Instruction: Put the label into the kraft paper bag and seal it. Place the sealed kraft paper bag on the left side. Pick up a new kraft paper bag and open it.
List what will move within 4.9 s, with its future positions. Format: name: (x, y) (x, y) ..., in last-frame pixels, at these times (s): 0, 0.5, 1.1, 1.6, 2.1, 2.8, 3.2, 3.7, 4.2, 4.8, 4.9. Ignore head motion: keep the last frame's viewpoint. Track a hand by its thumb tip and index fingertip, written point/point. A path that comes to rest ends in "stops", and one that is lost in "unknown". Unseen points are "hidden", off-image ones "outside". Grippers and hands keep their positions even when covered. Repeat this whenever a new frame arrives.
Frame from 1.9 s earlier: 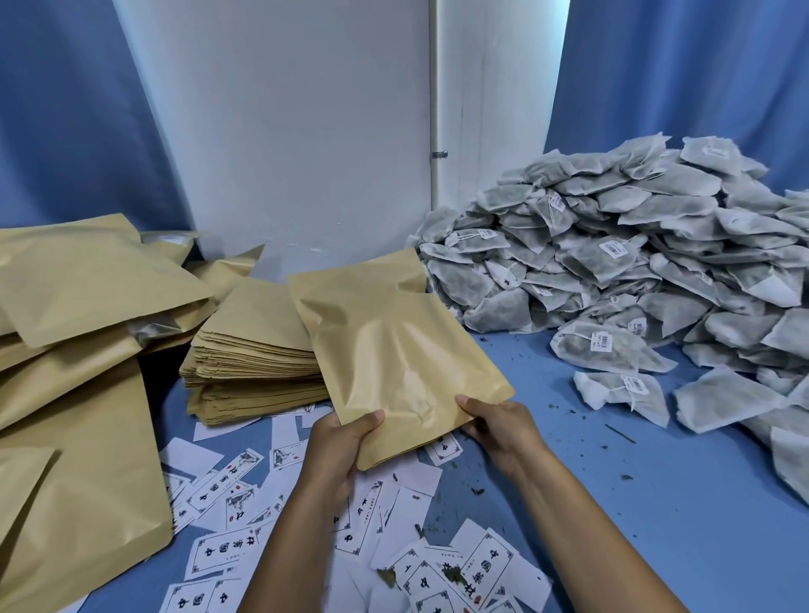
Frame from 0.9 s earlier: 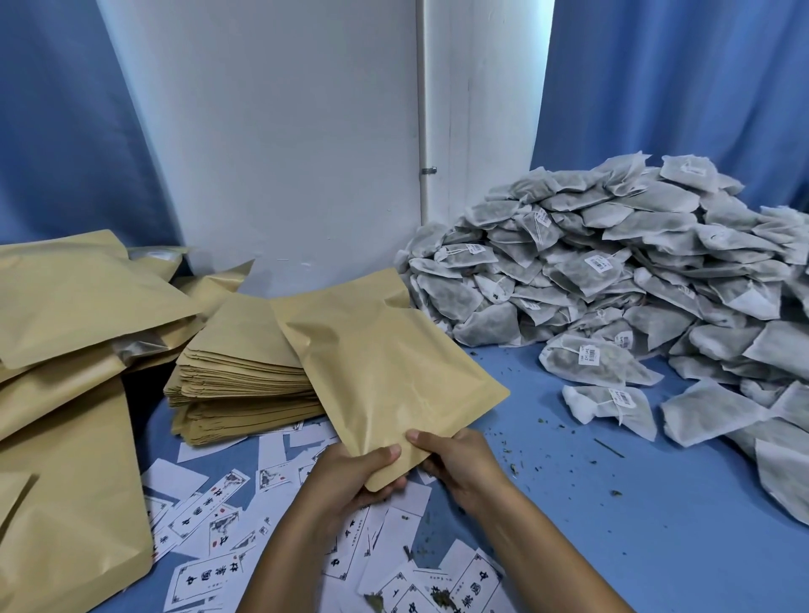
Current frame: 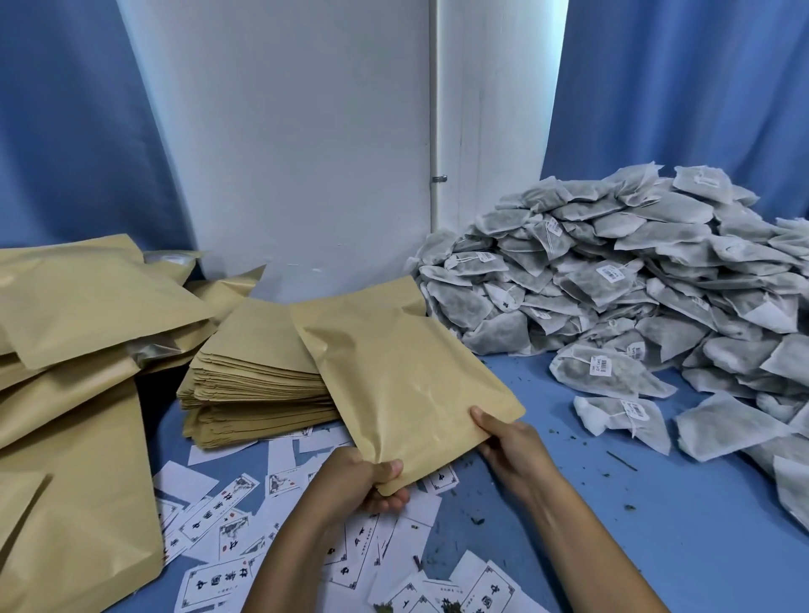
filled kraft paper bag: (399, 377) (348, 327) outside outside outside outside stops
kraft paper bag with window: (258, 336) (258, 336) (258, 336) (306, 345) (317, 344) (302, 367) (339, 491) (336, 492) (337, 493) (375, 439) (378, 448)
left hand: (398, 466)/(399, 476) (294, 404)/(304, 393) outside (20, 361)/outside outside/(4, 420) (324, 423)/(338, 415) (487, 442)/(462, 454) (467, 428)/(443, 453) (459, 433)/(444, 455) (455, 406)/(446, 416) (475, 417)/(479, 404)
right hand: (465, 411)/(464, 408) (449, 371)/(437, 376) (119, 350)/(169, 312) (253, 379)/(257, 365) (299, 357)/(286, 363) (409, 360)/(390, 363) (464, 416)/(434, 440) (466, 412)/(421, 450) (463, 421)/(432, 452) (495, 430)/(502, 444) (490, 430)/(494, 447)

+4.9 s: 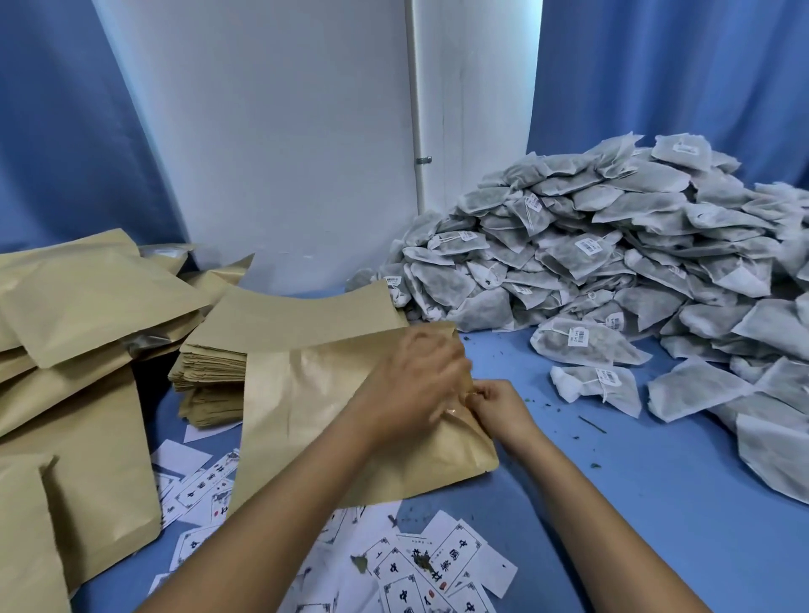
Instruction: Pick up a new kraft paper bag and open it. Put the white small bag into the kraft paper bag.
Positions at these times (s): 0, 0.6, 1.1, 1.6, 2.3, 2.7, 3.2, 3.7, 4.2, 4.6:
kraft paper bag with window: (354, 417) (392, 422) (426, 406) (382, 412) (374, 417) (398, 413) (395, 389) (420, 393) (443, 398) (447, 401)
pair of small white sachets: (590, 355) (583, 350) (599, 314) (518, 358) (510, 345) (522, 360) (518, 375) (459, 383) (390, 392) (396, 394)
small white sachet: (694, 389) (694, 389) (694, 389) (694, 389) (694, 389) (694, 389) (694, 389) (694, 389) (676, 390) (642, 389)
left hand: (443, 385)/(449, 373) (490, 343)/(461, 362) (497, 332)/(467, 355) (478, 304)/(457, 339) (481, 313)/(456, 345) (496, 299)/(475, 339) (484, 307)/(463, 342) (515, 310)/(487, 340) (567, 349)/(524, 366) (567, 344)/(525, 364)
right hand: (467, 400)/(469, 415) (551, 382)/(581, 327) (591, 336)/(603, 319) (499, 364)/(489, 372) (494, 367)/(480, 357) (501, 371)/(518, 372) (475, 349)/(479, 363) (497, 366)/(490, 367) (671, 396)/(710, 375) (656, 400)/(659, 378)

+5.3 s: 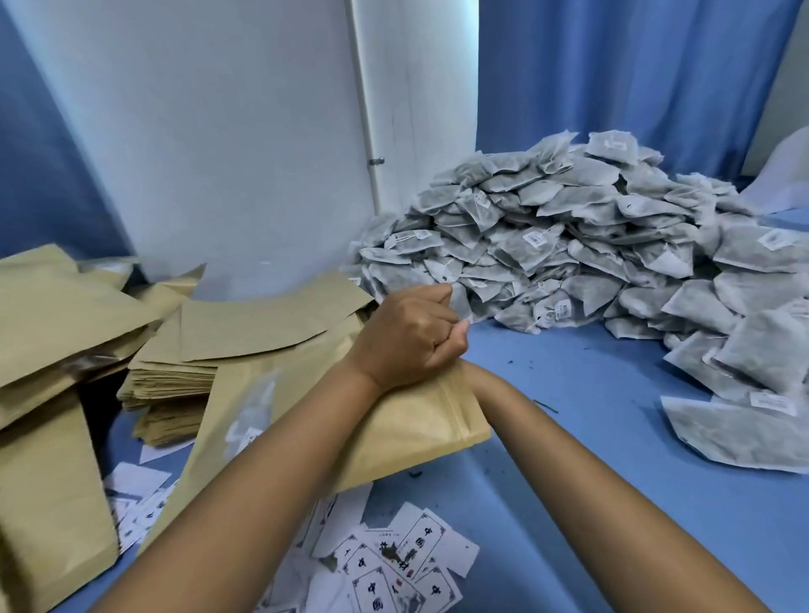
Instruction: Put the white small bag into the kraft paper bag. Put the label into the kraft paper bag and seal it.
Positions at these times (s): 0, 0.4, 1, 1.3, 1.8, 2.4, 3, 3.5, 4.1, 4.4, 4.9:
kraft paper bag with window: (322, 423) (215, 456) (238, 462) (231, 464) (235, 462) (229, 431) (273, 369) (263, 341) (263, 349) (278, 348) (272, 354)
pair of small white sachets: (249, 427) hidden hidden hidden hidden hidden (269, 442) (284, 412) (284, 417) (292, 415) (292, 415)
left hand: (464, 307)/(434, 342) (291, 310)/(265, 351) (305, 327)/(277, 365) (306, 325)/(280, 365) (293, 307)/(278, 345) (321, 292)/(295, 322) (311, 230)/(290, 223) (289, 218)/(272, 225) (272, 251)/(228, 252) (248, 258)/(213, 253) (209, 267)/(177, 258)
right hand: (417, 352)/(402, 340) (366, 373)/(359, 368) (363, 443)/(376, 424) (369, 336)/(373, 359) (295, 343)/(295, 363) (321, 375)/(342, 346) (323, 253)/(324, 249) (298, 231)/(297, 234) (301, 240)/(307, 235) (317, 243)/(322, 236) (301, 251)/(316, 195)

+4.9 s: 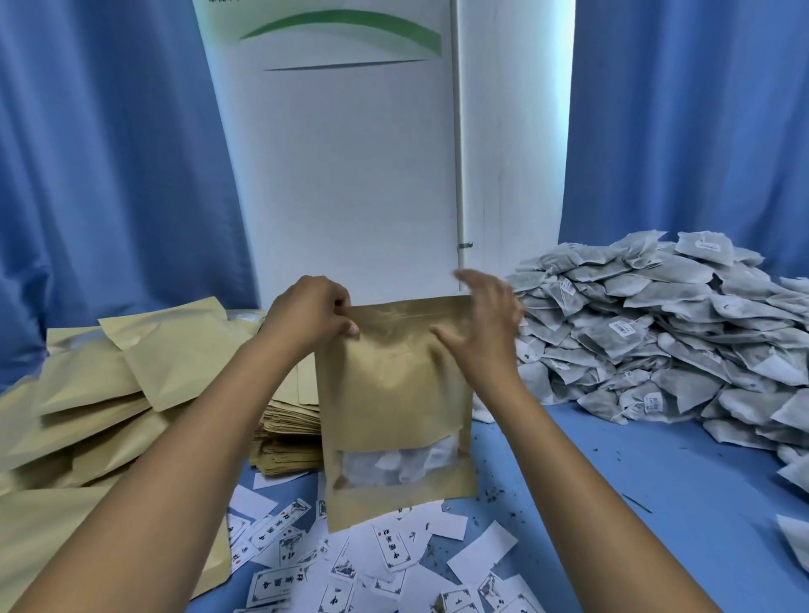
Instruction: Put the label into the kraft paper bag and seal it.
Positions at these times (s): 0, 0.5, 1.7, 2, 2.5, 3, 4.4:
kraft paper bag with window: (396, 407) (399, 409) (393, 410) (392, 410) (391, 412) (393, 410) outside
left hand: (358, 331)/(341, 324) (355, 322)/(336, 325) (342, 323)/(320, 331) (339, 322)/(316, 333) (337, 323)/(316, 333) (336, 321)/(320, 334) outside
right hand: (427, 326)/(445, 284) (381, 317)/(384, 311) (391, 320)/(389, 318) (403, 318)/(400, 319) (417, 320)/(413, 321) (444, 322)/(456, 325) (105, 372)/(94, 373)

